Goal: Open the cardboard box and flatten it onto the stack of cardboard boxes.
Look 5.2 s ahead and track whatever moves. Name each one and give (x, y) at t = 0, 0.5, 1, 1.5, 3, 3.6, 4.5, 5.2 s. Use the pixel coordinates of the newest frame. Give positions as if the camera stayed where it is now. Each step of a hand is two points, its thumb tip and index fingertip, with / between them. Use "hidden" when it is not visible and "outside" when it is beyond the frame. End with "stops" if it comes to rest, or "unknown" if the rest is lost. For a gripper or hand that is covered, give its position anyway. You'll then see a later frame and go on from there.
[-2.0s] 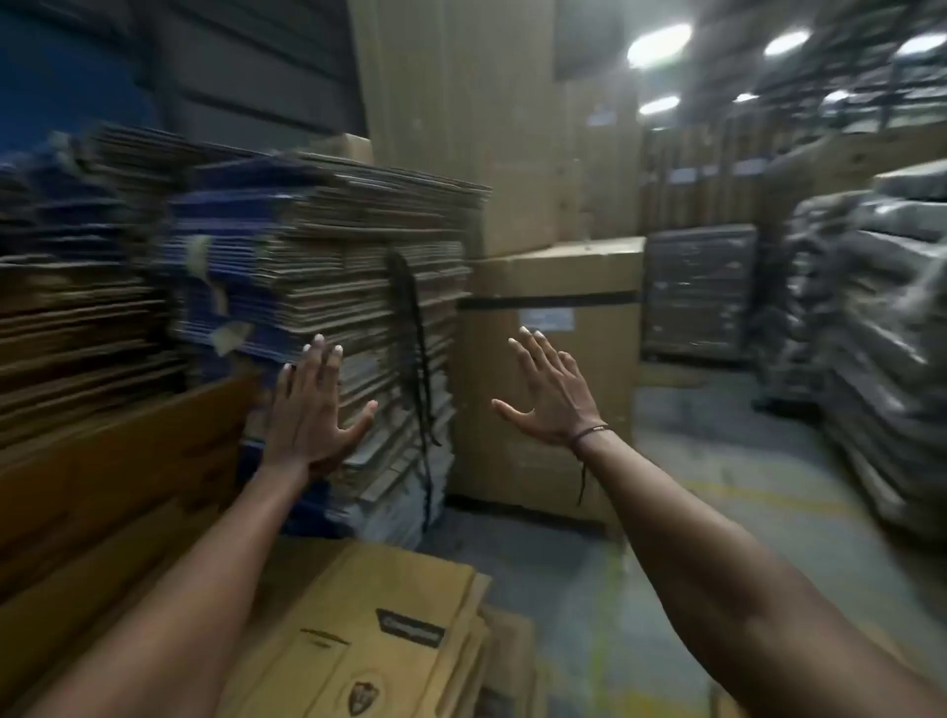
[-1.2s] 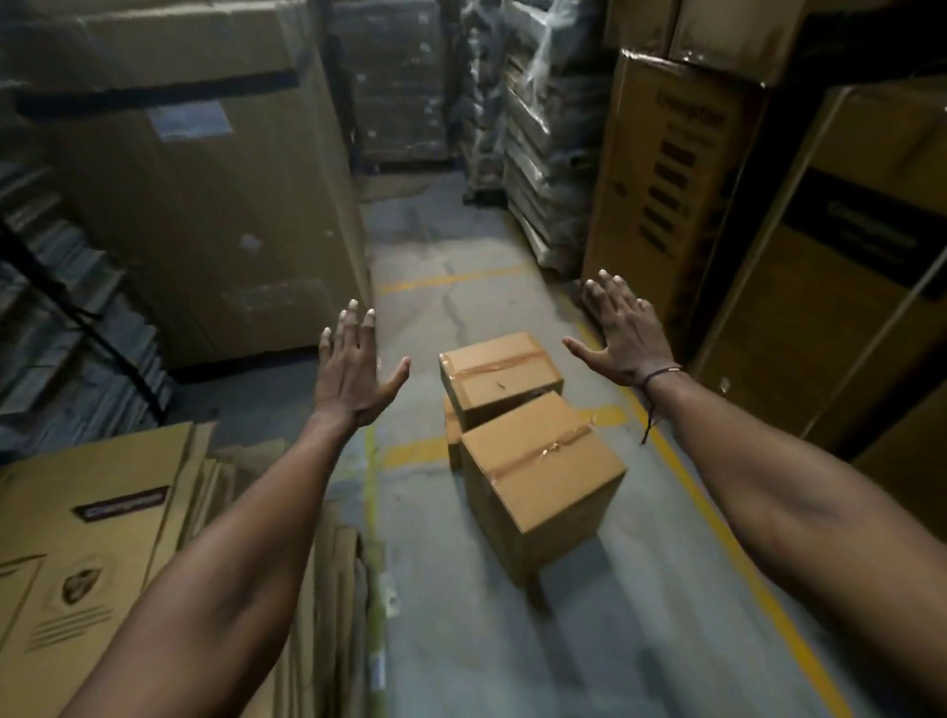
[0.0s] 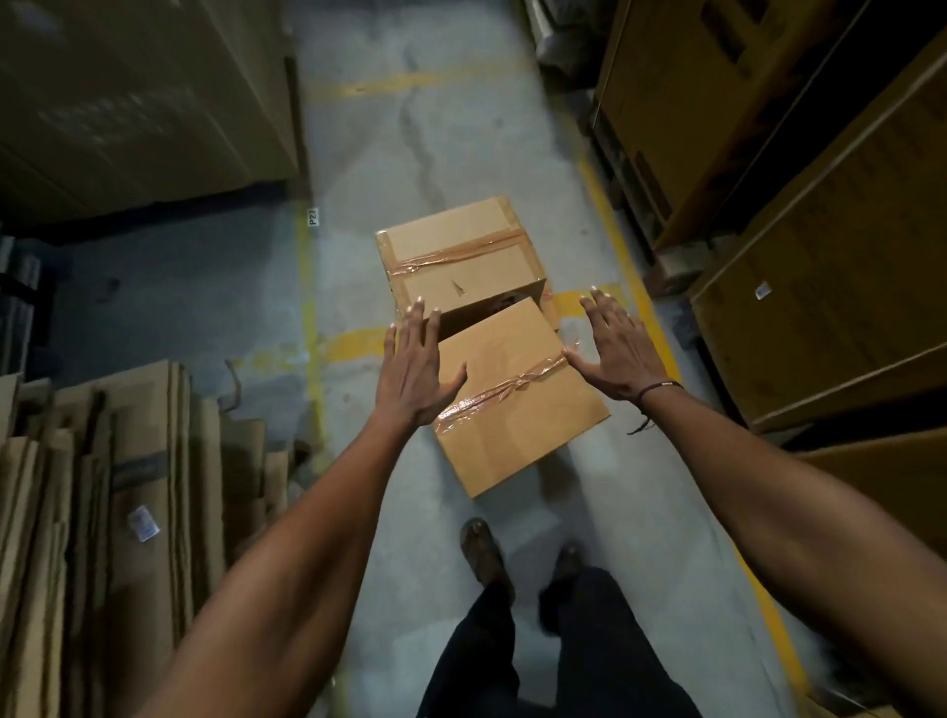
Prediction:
left hand: (466, 363)/(433, 310) (504, 389)/(487, 356) (513, 401)/(492, 369) (475, 397)/(483, 390) (418, 443)/(428, 449) (426, 428)/(446, 431) (516, 433)/(516, 409) (519, 422)/(508, 411)
right hand: (567, 349)/(586, 300) (565, 360)/(565, 340) (564, 370)/(559, 363) (476, 400)/(470, 394) (444, 412)/(455, 412) (512, 391)/(519, 383) (529, 420)/(521, 406) (546, 410)/(534, 382)

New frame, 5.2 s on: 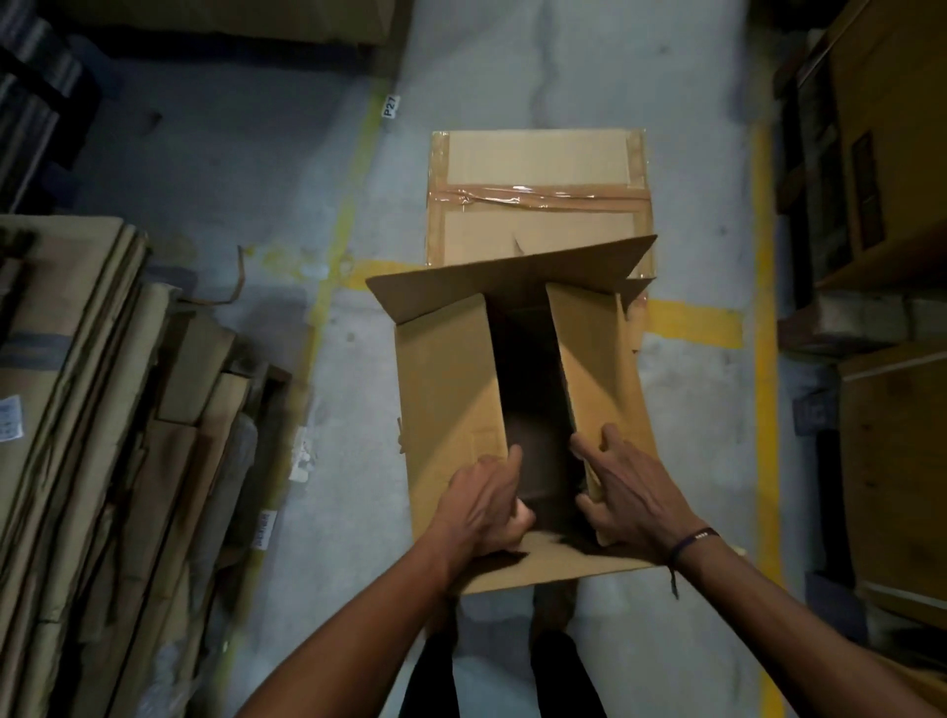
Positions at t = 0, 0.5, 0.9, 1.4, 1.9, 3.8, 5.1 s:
brown Crompton cardboard box: (525, 415) (537, 426) (546, 418) (459, 430) (417, 486) hidden outside
left hand: (523, 499)/(514, 469) (406, 526)/(394, 489) (422, 484)/(404, 451) (545, 238)/(469, 220) (389, 288)/(365, 310) unknown
right hand: (575, 493)/(573, 438) (685, 489)/(686, 453) (666, 400)/(665, 386) (517, 425)/(523, 398) (504, 437)/(510, 442) unknown

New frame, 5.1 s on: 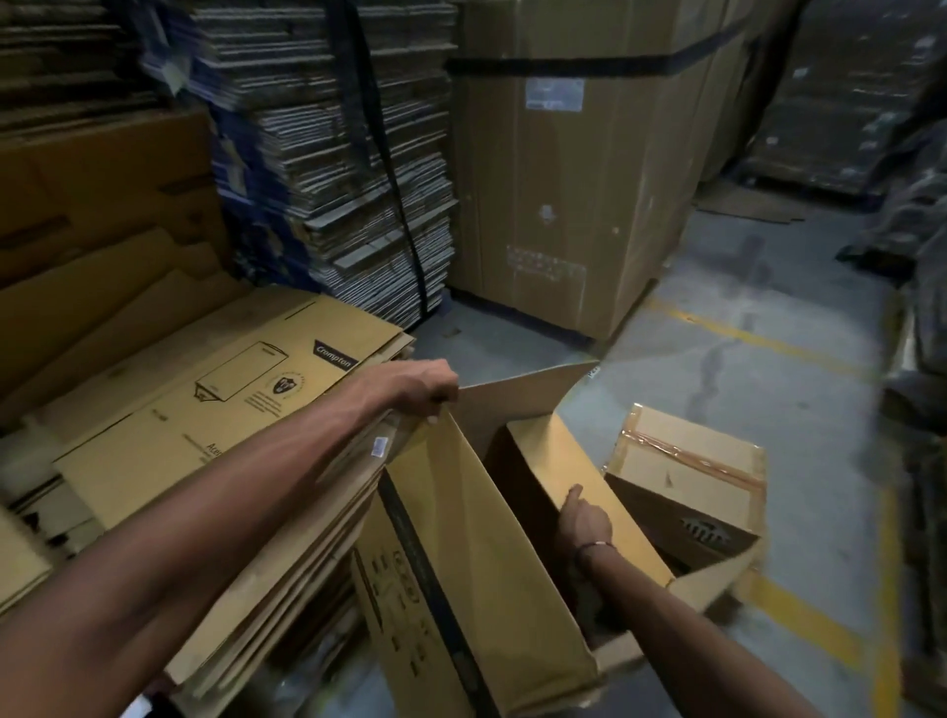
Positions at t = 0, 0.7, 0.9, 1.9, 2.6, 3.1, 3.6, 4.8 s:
brown Crompton cardboard box: (518, 548) (424, 530) (416, 536) (260, 437) (231, 360) (233, 364) (257, 386) (344, 402)
left hand: (434, 406)/(441, 412) (446, 461)/(420, 430) (435, 472)/(417, 404) (199, 356)/(200, 337) (149, 345)/(139, 308) (211, 384)/(170, 358) (223, 402)/(195, 395) (182, 354)/(154, 348)
right hand: (571, 520)/(580, 486) (501, 387)/(497, 388) (460, 362)/(462, 362) (243, 318)/(269, 302) (168, 241)/(186, 229) (160, 271)/(175, 264) (234, 352)/(231, 334) (216, 329)/(218, 310)

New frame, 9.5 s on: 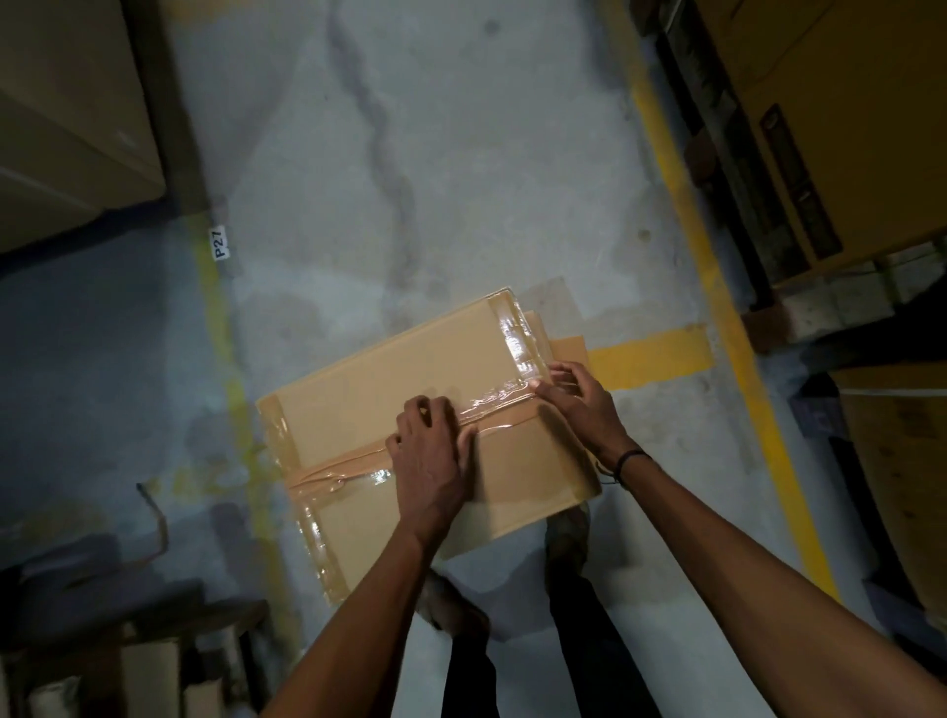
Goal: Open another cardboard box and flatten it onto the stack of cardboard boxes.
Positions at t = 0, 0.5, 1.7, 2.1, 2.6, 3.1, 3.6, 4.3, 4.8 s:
pale cardboard box with taped edges: (426, 441) (450, 434) (473, 425) (472, 424) (470, 425) (472, 424) (469, 425) (451, 433) (453, 432)
left hand: (470, 423)/(446, 415) (299, 469)/(267, 477) (305, 488)/(310, 482) (319, 492)/(316, 472) (317, 490)/(312, 482) (317, 481)/(316, 480) (319, 489)/(319, 486) (315, 499)/(303, 472) (333, 500)/(319, 484)
right hand: (532, 382)/(546, 369) (431, 416)/(457, 353) (322, 510)/(313, 463) (319, 511)/(314, 464) (316, 513)/(312, 463) (320, 512)/(316, 463) (322, 510)/(315, 465) (340, 485)/(340, 465) (349, 497)/(346, 477)

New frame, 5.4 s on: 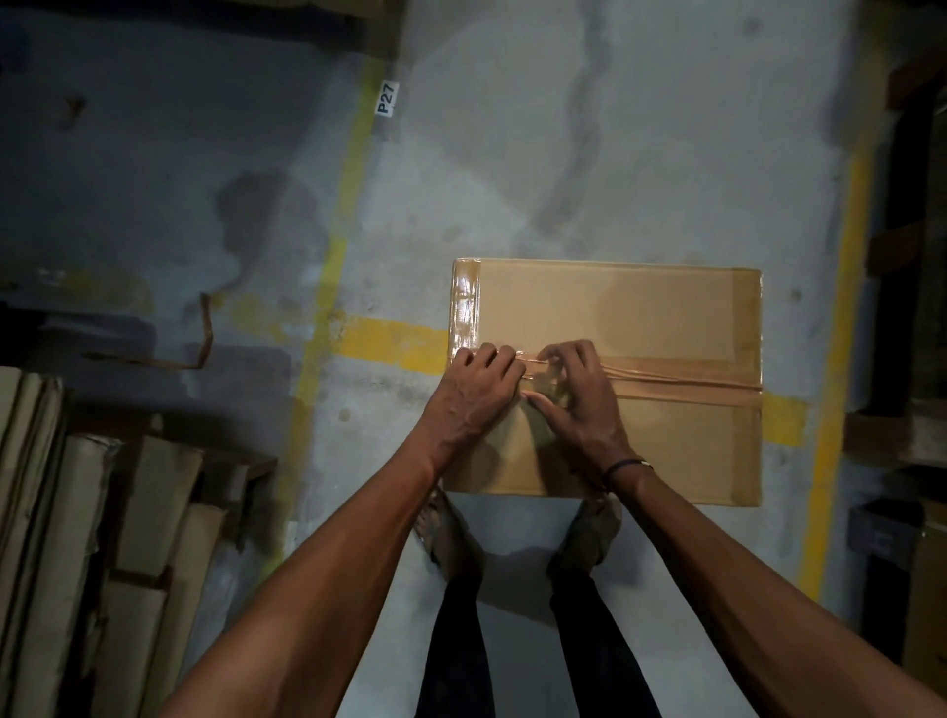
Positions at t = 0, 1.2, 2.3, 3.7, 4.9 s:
pale cardboard box with taped edges: (604, 380) (605, 382) (601, 377) (584, 373) (566, 344)
left hand: (509, 378)/(506, 369) (481, 366)/(486, 367) (448, 377)/(457, 360) (455, 382)/(429, 351) (461, 393)/(439, 361)
right hand: (526, 393)/(542, 360) (525, 364)/(524, 369) (497, 358)/(508, 366) (471, 359)/(459, 345) (454, 353)/(456, 351)

